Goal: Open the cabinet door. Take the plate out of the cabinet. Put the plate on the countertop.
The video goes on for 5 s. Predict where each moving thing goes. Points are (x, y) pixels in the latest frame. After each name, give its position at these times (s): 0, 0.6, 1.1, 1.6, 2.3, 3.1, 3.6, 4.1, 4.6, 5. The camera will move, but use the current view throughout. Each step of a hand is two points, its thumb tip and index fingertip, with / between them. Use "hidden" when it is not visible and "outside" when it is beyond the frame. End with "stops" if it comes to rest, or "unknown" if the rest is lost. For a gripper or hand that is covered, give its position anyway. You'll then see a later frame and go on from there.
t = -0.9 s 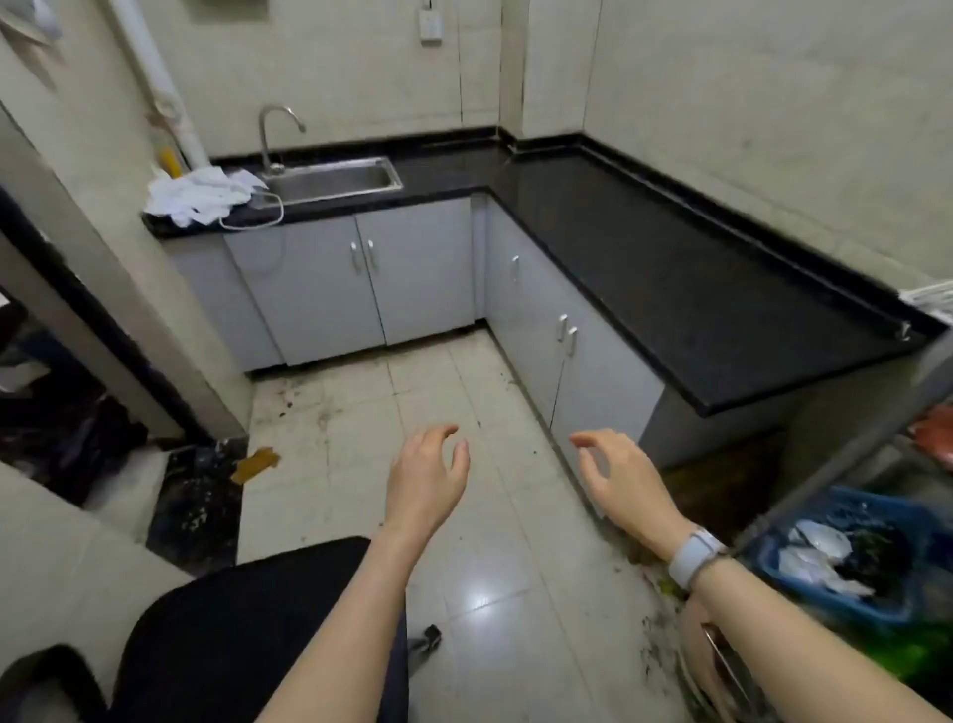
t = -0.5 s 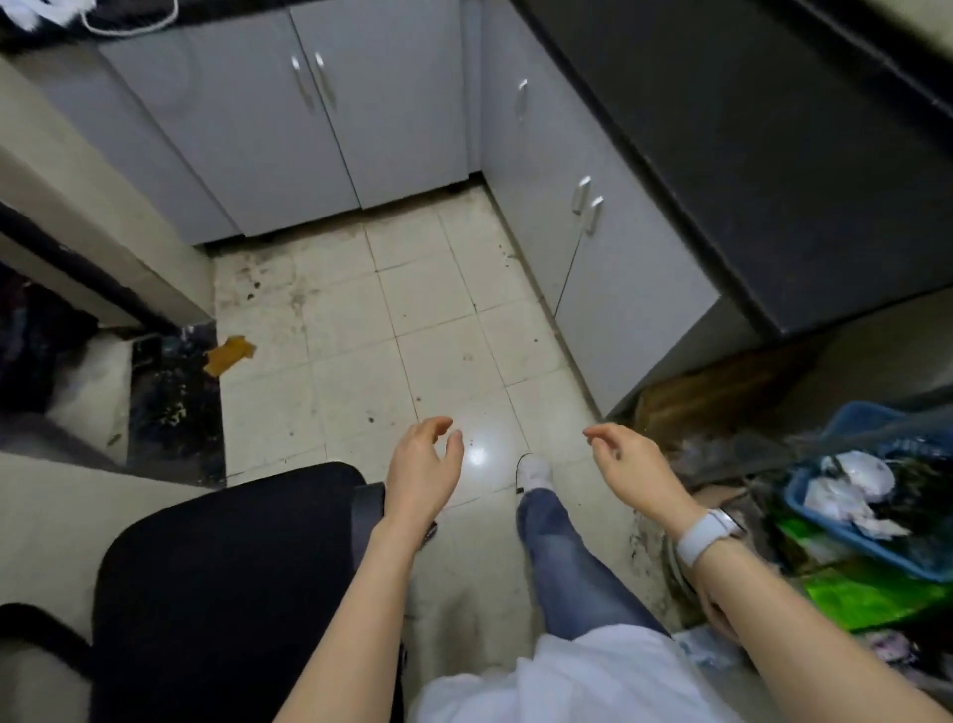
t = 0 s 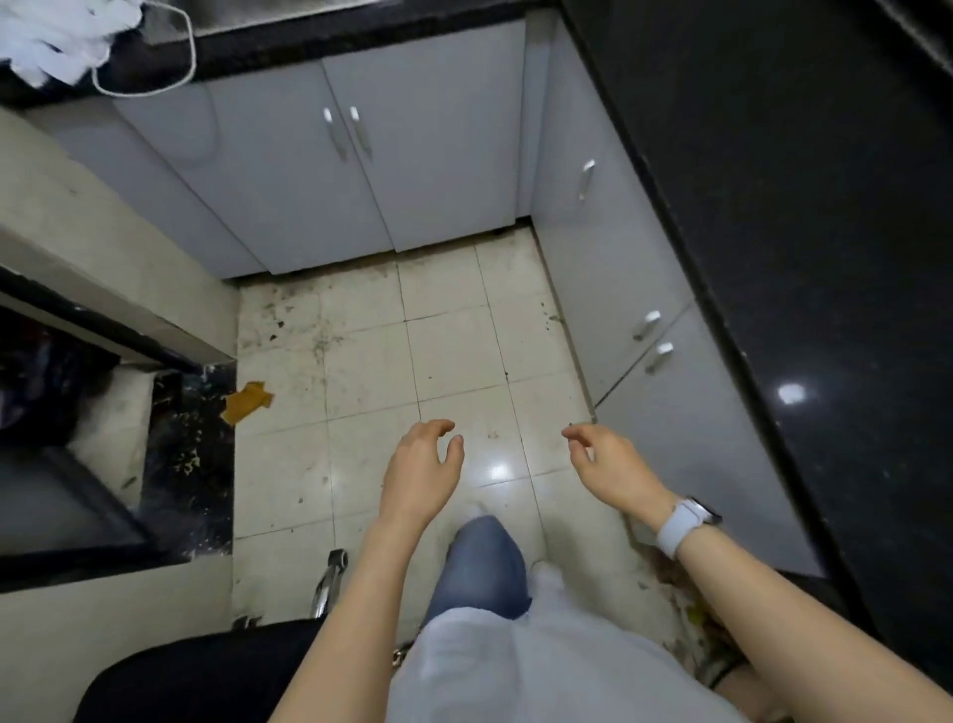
gray cabinet door: (564, 161) (564, 161) (564, 161) (564, 161) (526, 127) (492, 75) stops
white plate with red patterned rim: hidden hidden hidden hidden (590, 119) (590, 119) (590, 119) (593, 132) (508, 89) (518, 45)
left hand: (456, 440)/(452, 424) (375, 146)/(379, 150) (485, 77)/(490, 82) (573, 170)/(591, 167) (506, 109)/(520, 106) (483, 90)/(506, 72) (553, 177)/(572, 158) (544, 172)/(556, 165) (504, 133)/(505, 133) (537, 111)/(553, 120)
right hand: (578, 449)/(565, 437) (488, 156)/(487, 158) (553, 129)/(563, 144) (593, 185)/(620, 203) (502, 160)/(515, 148) (501, 155)/(504, 149) (585, 191)/(583, 190) (588, 190)/(596, 190) (502, 185)/(508, 194) (513, 182)/(519, 187)

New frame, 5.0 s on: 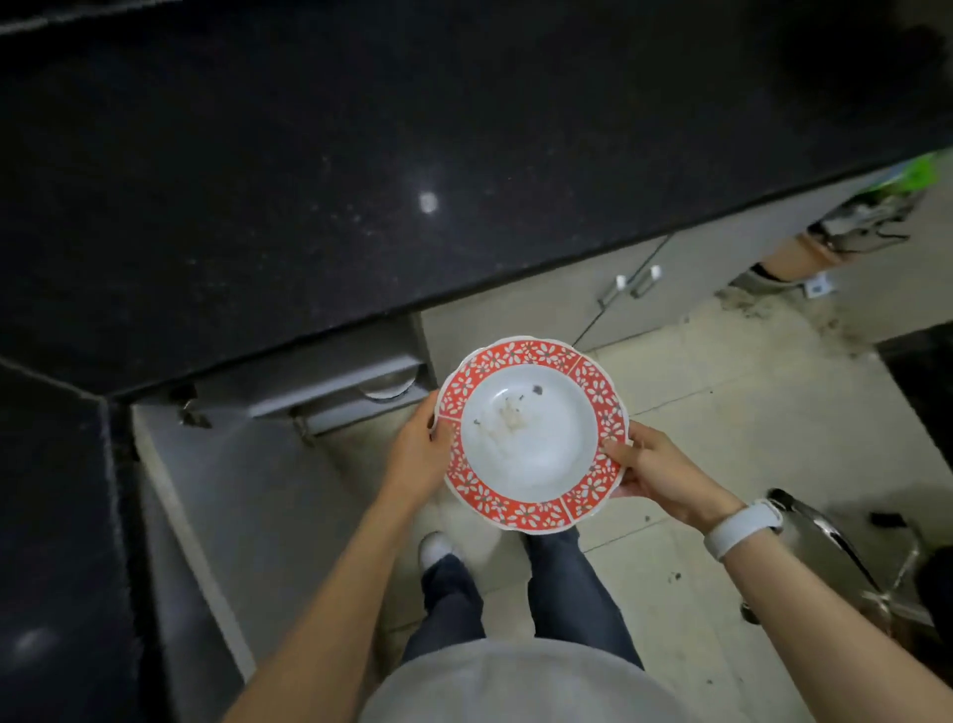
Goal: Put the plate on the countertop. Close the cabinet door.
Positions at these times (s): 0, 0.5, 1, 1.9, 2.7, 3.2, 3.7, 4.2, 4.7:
gray cabinet door: (250, 519) (250, 519) (250, 519) (250, 519) (250, 519) (250, 519) (250, 519) (240, 532) (285, 439)
white plate with red patterned rim: (530, 434) outside outside outside outside hidden hidden hidden hidden
left hand: (457, 411)/(465, 386) (756, 184)/(753, 183) outside/(813, 10) outside (762, 68)/(736, 64) (714, 397)/(670, 395) outside outside (326, 502)/(290, 459)
right hand: (590, 439)/(581, 430) (920, 227)/(898, 221) outside/(937, 24) outside (853, 42)/(828, 39) (763, 301)/(731, 313) (473, 598)/(446, 600) (290, 622)/(232, 658) (409, 468)/(356, 443)

